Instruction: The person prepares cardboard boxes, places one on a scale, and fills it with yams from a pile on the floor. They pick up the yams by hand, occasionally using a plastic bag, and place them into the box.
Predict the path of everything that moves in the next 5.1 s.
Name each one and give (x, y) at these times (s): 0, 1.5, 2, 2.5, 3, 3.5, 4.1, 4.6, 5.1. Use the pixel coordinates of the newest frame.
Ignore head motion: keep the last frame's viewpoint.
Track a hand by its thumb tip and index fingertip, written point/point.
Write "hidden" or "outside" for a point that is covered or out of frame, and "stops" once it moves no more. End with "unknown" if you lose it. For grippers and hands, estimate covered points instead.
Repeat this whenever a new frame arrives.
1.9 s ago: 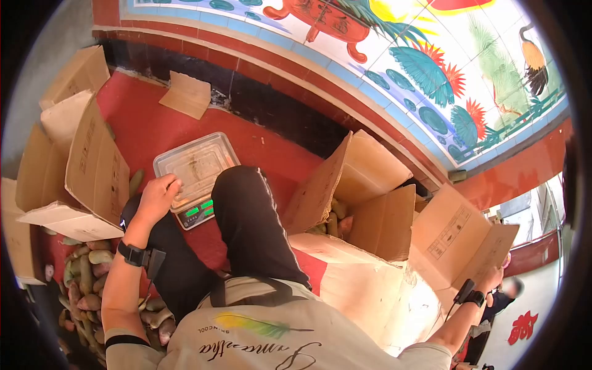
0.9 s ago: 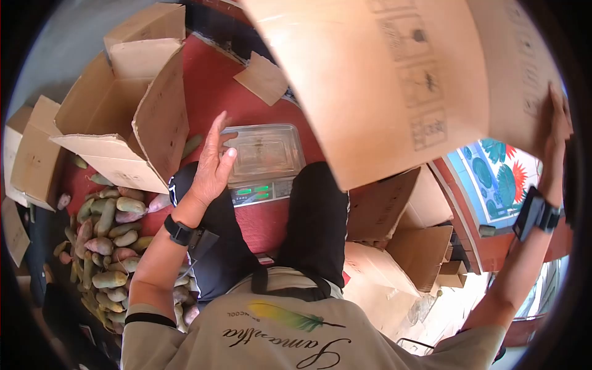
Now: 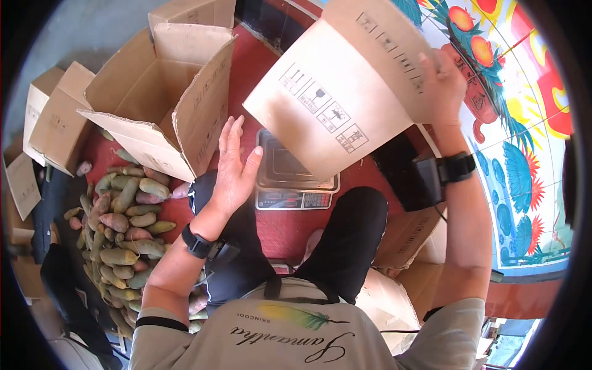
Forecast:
large open cardboard box: (340, 92) (319, 121) (317, 122) (315, 122) (322, 119) (330, 119) stops
cardboard box marked 2: hidden (474, 309) (474, 309) (417, 333) (437, 332) (508, 307) (546, 129) (531, 133) (520, 133)
open empty cardboard box: (162, 102) (162, 102) (162, 102) (162, 102) (162, 102) (162, 102) (162, 102) (151, 96) (161, 94)
left hand: (257, 148)/(239, 118) (270, 161)/(241, 124) (268, 159)/(240, 123) (267, 156)/(245, 128) (273, 161)/(245, 125) (274, 166)/(242, 123) (169, 135)/(140, 112) (173, 127)/(154, 107) (168, 103)/(163, 99)
right hand: (423, 57)/(429, 54) (450, 183)/(450, 180) (459, 209)/(459, 208) (420, 332)/(428, 330) (454, 346)/(459, 348) unknown

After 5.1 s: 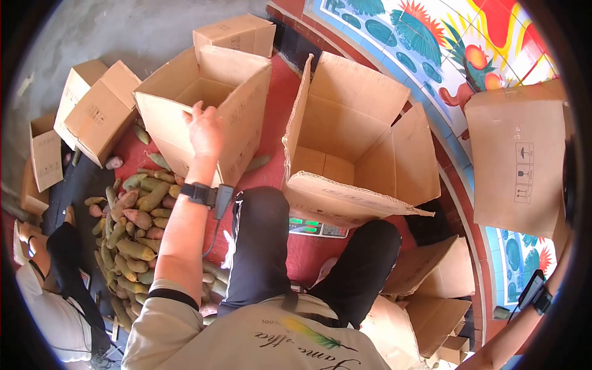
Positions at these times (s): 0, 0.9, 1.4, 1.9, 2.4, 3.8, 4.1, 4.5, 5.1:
cardboard box marked 2: (518, 162) (503, 153) (496, 157) (494, 157) (494, 157) (496, 169) (496, 168) (496, 166) (504, 169)
open empty cardboard box: (208, 111) (214, 96) (250, 82) (264, 85) (254, 96) (238, 78) (238, 77) (259, 73) (262, 73)
left hand: (217, 120)/(213, 115) (178, 36)/(175, 39) (238, 80)/(234, 78) (229, 87)/(229, 85) (208, 96)/(207, 89) (230, 94)/(228, 95) (248, 97)/(249, 94) (270, 104)/(271, 99) (294, 101)/(292, 89)

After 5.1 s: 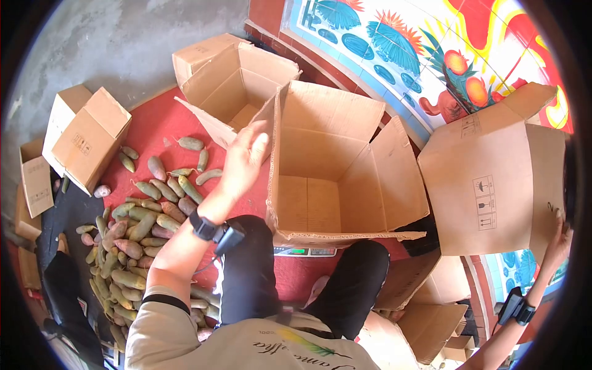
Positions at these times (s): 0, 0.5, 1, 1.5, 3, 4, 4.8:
cardboard box marked 2: (488, 180) (501, 134) (157, 72) (118, 160) hidden (206, 172) (206, 172)
cardboard box filled with yams: (416, 310) (416, 310) (416, 310) (416, 310) (416, 310) (412, 303) (410, 321)
left hand: (264, 137)/(263, 123) (442, 270)/(412, 186) (91, 166)/(122, 138) (126, 252)/(140, 231) unknown

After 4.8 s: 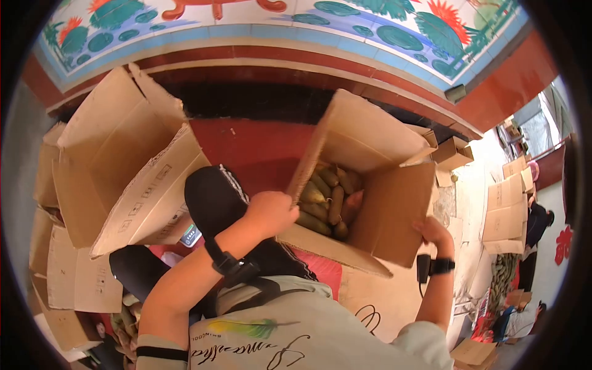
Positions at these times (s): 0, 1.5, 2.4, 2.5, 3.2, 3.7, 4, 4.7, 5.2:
cardboard box filled with yams: (356, 185) (374, 191) (387, 199) (393, 207) (424, 229) (418, 235) (405, 211) hidden hidden
left hand: (293, 209)/(282, 210) (110, 259)/(85, 253) (111, 258)/(87, 255) (110, 255)/(86, 252) (113, 248)/(93, 246) (112, 271)/(84, 269) (128, 301)/(108, 302) (194, 320)/(186, 317) (188, 311)/(178, 305)
right hand: (414, 223)/(419, 236) (280, 185)/(282, 182) (309, 209)/(311, 209) (322, 216)/(324, 213) (359, 208)/(359, 207) (371, 204)/(371, 204) (365, 202)/(368, 202) (228, 128)/(228, 125) (216, 144)/(218, 138)

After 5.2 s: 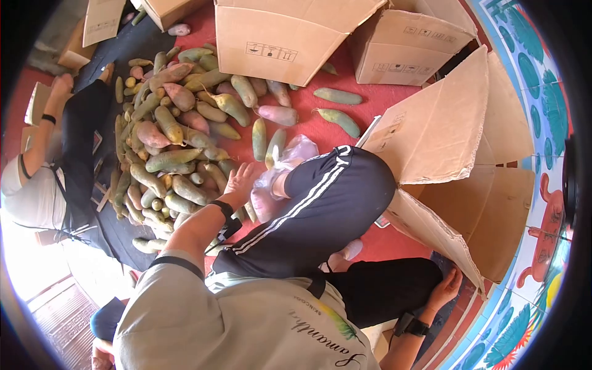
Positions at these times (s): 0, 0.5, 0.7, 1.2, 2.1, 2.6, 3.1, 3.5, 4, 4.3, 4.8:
large open cardboard box: (449, 171) (449, 171) (449, 171) (449, 171) (449, 171) (449, 171) (455, 167) (455, 164) (458, 161) (456, 163) (450, 168)
plump reddish yam: (264, 205) (258, 205) (243, 212) (244, 183) (241, 179) (342, 86) (533, 195) (457, 186) (416, 175) (391, 187) (391, 187)
left hand: (252, 186)/(256, 171) (251, 195)/(248, 194) (252, 212)/(247, 215) (239, 186)/(240, 193) (245, 180)/(251, 183) (180, 168)/(189, 184) unknown
right hand: (454, 272)/(456, 267) (453, 269)/(456, 265) (453, 268)/(454, 266) (455, 274)/(453, 275) (449, 302)/(449, 303) (445, 310)/(446, 310) (472, 292)/(493, 297) (468, 290)/(481, 297) (471, 289)/(485, 296) (471, 286)/(485, 291) (479, 285)/(490, 287)

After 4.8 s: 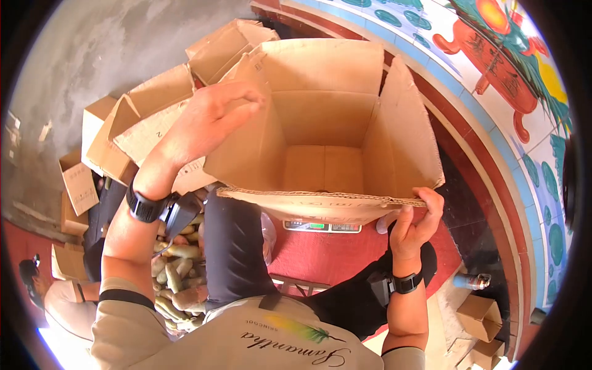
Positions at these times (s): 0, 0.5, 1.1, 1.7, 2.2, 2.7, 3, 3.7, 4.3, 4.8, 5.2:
large open cardboard box: (324, 143) (308, 142) (339, 134) (348, 133) (328, 139) (324, 132) (317, 128) (316, 128) (317, 127) (324, 131) (343, 131)
long greenish yam: hidden (218, 237) (218, 237) (218, 232) (196, 215) (155, 170) (117, 137) (305, 127) (294, 175) hidden hidden
left hand: (254, 111)/(258, 109) (177, 181)/(182, 173) (217, 255)/(213, 255) (223, 249)/(223, 254) (190, 220)/(193, 228) (127, 193)/(135, 204) (85, 181)/(98, 193) (252, 106)/(258, 127) (286, 168)/(274, 171) (186, 164)/(193, 165) (200, 221)/(204, 224)
right hand: (407, 201)/(423, 191) (410, 202)/(451, 187) (394, 202)/(427, 188) (380, 208)/(400, 191) (366, 199)/(388, 188) (367, 186)/(394, 174) (363, 185)/(395, 175) (366, 195)/(393, 181) (365, 195)/(391, 181) (368, 193)/(387, 182) (375, 194)/(386, 187)

